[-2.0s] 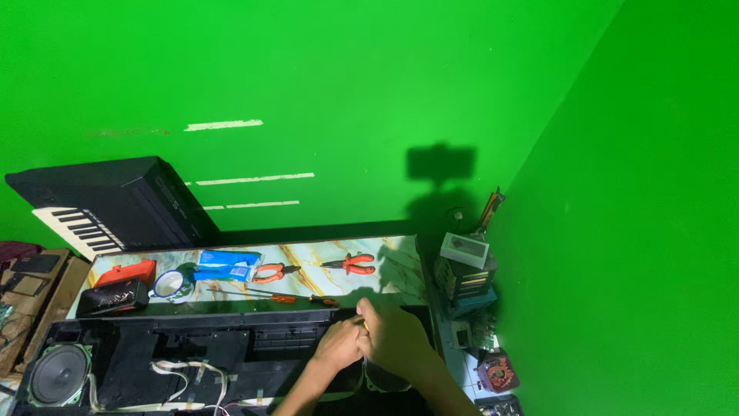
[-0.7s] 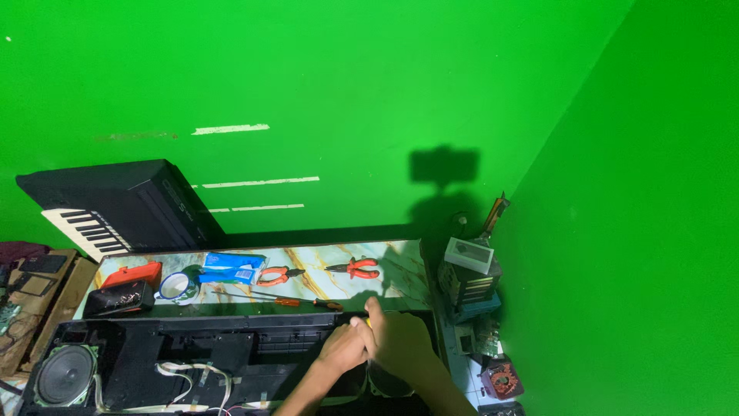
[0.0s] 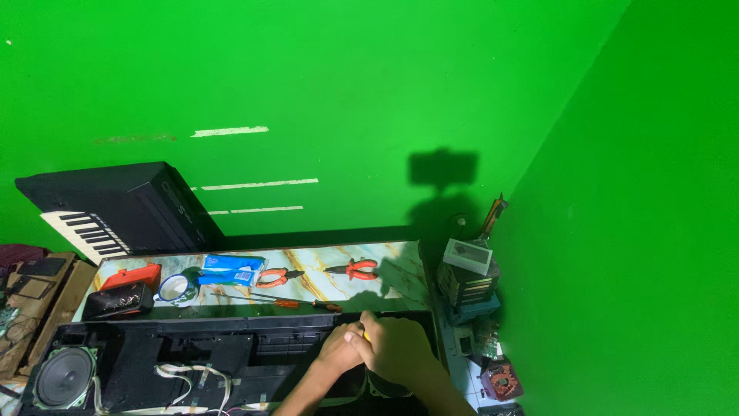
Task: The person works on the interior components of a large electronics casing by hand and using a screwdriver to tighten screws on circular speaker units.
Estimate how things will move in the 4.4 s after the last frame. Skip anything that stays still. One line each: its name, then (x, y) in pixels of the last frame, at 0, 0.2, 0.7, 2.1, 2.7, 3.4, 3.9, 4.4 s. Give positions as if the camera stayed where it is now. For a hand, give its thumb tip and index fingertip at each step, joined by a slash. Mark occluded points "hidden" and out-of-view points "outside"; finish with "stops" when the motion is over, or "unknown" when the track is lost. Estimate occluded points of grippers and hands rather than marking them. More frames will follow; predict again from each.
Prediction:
right hand: (353, 339)/(368, 329) (351, 332)/(361, 319) (364, 342)/(361, 322) (352, 333)/(363, 323) (370, 343)/(368, 322) (361, 345)/(366, 328) stops

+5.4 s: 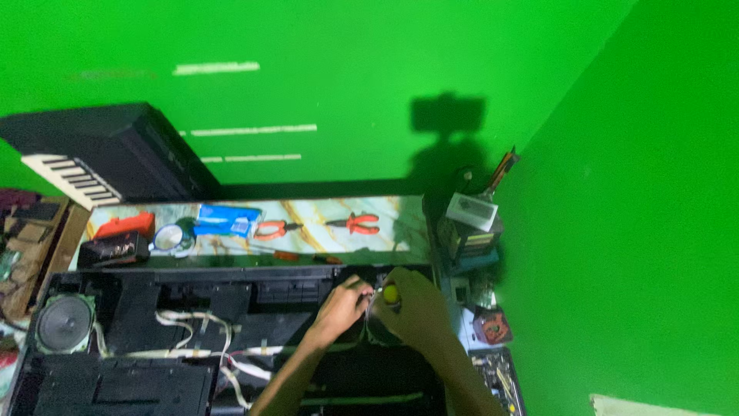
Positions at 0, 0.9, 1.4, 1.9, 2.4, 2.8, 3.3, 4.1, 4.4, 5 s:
red and yellow screwdriver: (389, 294) (402, 295) (388, 299) (384, 298) (387, 300) (386, 296) (385, 308) (394, 306) stops
left hand: (366, 299)/(370, 292) (369, 299)/(368, 292) (368, 290)/(374, 282) (371, 288)/(375, 279) (377, 301)/(379, 290) (376, 305)/(374, 300) (373, 321)/(376, 319) (314, 384)/(314, 375) outside outside
right hand: (376, 303)/(390, 287) (394, 300)/(403, 300) (377, 303)/(387, 300) (374, 302)/(385, 300) (376, 304)/(389, 299) (377, 306)/(386, 294) (377, 335)/(381, 315) (313, 394)/(313, 384) outside outside

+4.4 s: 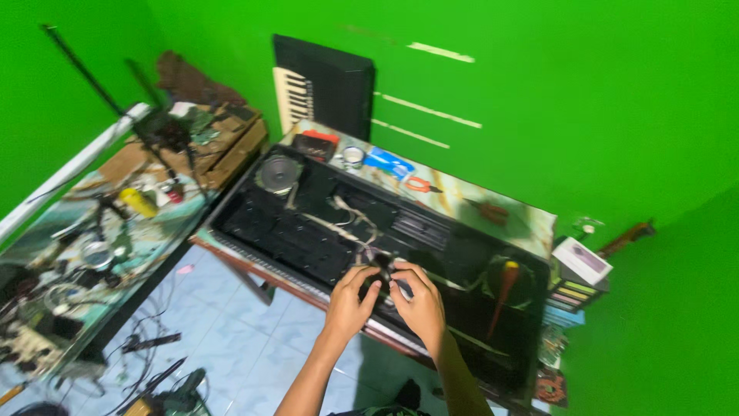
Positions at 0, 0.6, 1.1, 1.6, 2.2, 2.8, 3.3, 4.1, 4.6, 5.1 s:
left hand: (378, 282)/(377, 269) (221, 312)/(211, 291) (220, 267)/(212, 248) (245, 200)/(243, 184) (275, 137)/(277, 124) (299, 136)/(303, 131) (303, 144)/(308, 140) (284, 130)/(288, 120) (287, 163)/(294, 148) (341, 242)/(355, 229)
right hand: (392, 283)/(396, 276) (277, 293)/(278, 287) (254, 257)/(255, 251) (271, 195)/(273, 189) (302, 147)/(306, 141) (321, 161)/(328, 153) (311, 146)/(315, 141) (302, 144)/(306, 136) (300, 172)/(308, 157) (361, 270)/(376, 263)

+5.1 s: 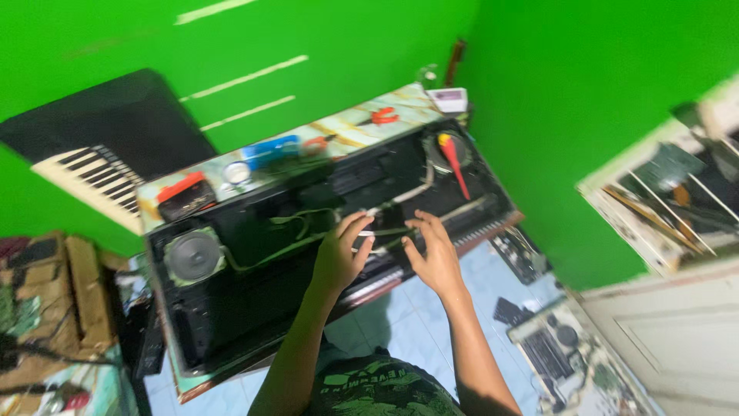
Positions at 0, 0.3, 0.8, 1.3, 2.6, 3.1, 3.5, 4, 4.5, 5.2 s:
red and yellow screwdriver: (451, 158) (451, 158) (451, 158) (451, 158) (458, 140) (459, 155) (467, 160) (480, 156) (497, 141) (510, 118)
left hand: (371, 239)/(369, 218) (445, 245)/(449, 223) (502, 233)/(509, 217) (515, 186)/(520, 171) (466, 163)/(457, 151) (468, 172)/(461, 158) (469, 174)/(462, 161) (476, 168)/(473, 151) (490, 150)/(483, 138) (496, 138)/(493, 124)
right hand: (406, 240)/(409, 223) (472, 252)/(482, 232) (520, 247)/(531, 231) (528, 193)/(533, 178) (467, 155)/(465, 141) (458, 164)/(460, 153) (464, 168)/(466, 156) (471, 163)/(473, 152) (491, 147)/(489, 142) (513, 106)/(503, 122)

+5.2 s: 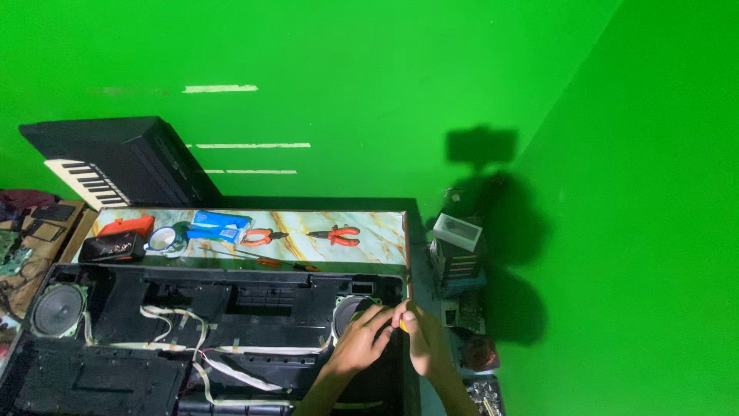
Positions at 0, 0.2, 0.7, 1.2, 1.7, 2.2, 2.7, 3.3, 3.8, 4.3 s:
red and yellow screwdriver: (404, 322) (394, 313) (381, 299) (383, 298) (386, 297) (385, 297) (383, 297) (380, 296) (362, 284) (367, 290)
left hand: (390, 332)/(395, 312) (375, 315)/(380, 303) (368, 301)/(369, 290) (367, 300)/(369, 285) (370, 300)/(371, 290) (369, 301)/(372, 292) (369, 300)/(371, 293) (369, 300)/(371, 291) (365, 308)/(371, 295) (364, 310)/(371, 296)
right hand: (409, 312)/(398, 321) (401, 310)/(391, 317) (398, 309)/(384, 319) (406, 309)/(388, 322) (405, 306)/(390, 321) (402, 305)/(385, 320) (400, 303)/(383, 318) (390, 300)/(379, 314) (359, 290)/(359, 285) (357, 296)/(367, 291)

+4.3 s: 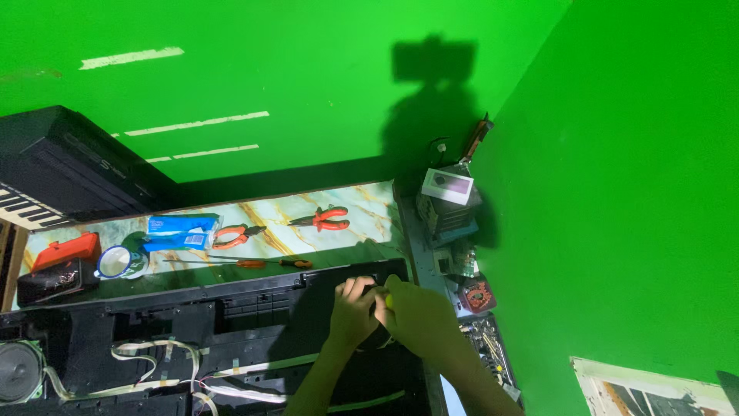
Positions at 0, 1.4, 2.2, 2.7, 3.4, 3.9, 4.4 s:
right hand: (375, 306)/(384, 297) (380, 303)/(395, 295) (381, 300)/(385, 282) (384, 305)/(378, 283) (380, 303)/(383, 293) (370, 299)/(383, 294) (382, 299)/(384, 287)

